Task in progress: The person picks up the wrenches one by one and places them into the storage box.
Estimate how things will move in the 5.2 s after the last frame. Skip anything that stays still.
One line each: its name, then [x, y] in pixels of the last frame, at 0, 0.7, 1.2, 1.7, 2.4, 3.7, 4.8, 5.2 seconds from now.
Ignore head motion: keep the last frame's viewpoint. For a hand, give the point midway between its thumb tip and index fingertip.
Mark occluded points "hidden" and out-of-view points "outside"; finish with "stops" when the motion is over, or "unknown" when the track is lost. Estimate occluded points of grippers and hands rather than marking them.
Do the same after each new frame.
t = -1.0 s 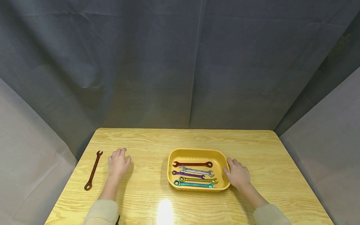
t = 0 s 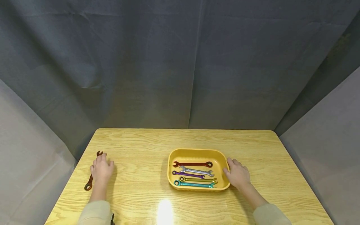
copper-brown combination wrench: [94, 170] [94, 170] [94, 170] [94, 170] [94, 170] [95, 171] [98, 170] [104, 166]
left hand: [117, 156] [107, 160] [103, 163] [102, 164] [103, 165] [104, 167] [109, 165] [116, 160]

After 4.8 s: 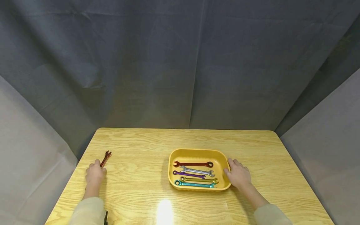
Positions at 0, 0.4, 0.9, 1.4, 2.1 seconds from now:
copper-brown combination wrench: [98, 169] [105, 165] [112, 158] [121, 153] [134, 150]
left hand: [110, 165] [116, 160] [125, 154] [134, 150] [145, 147]

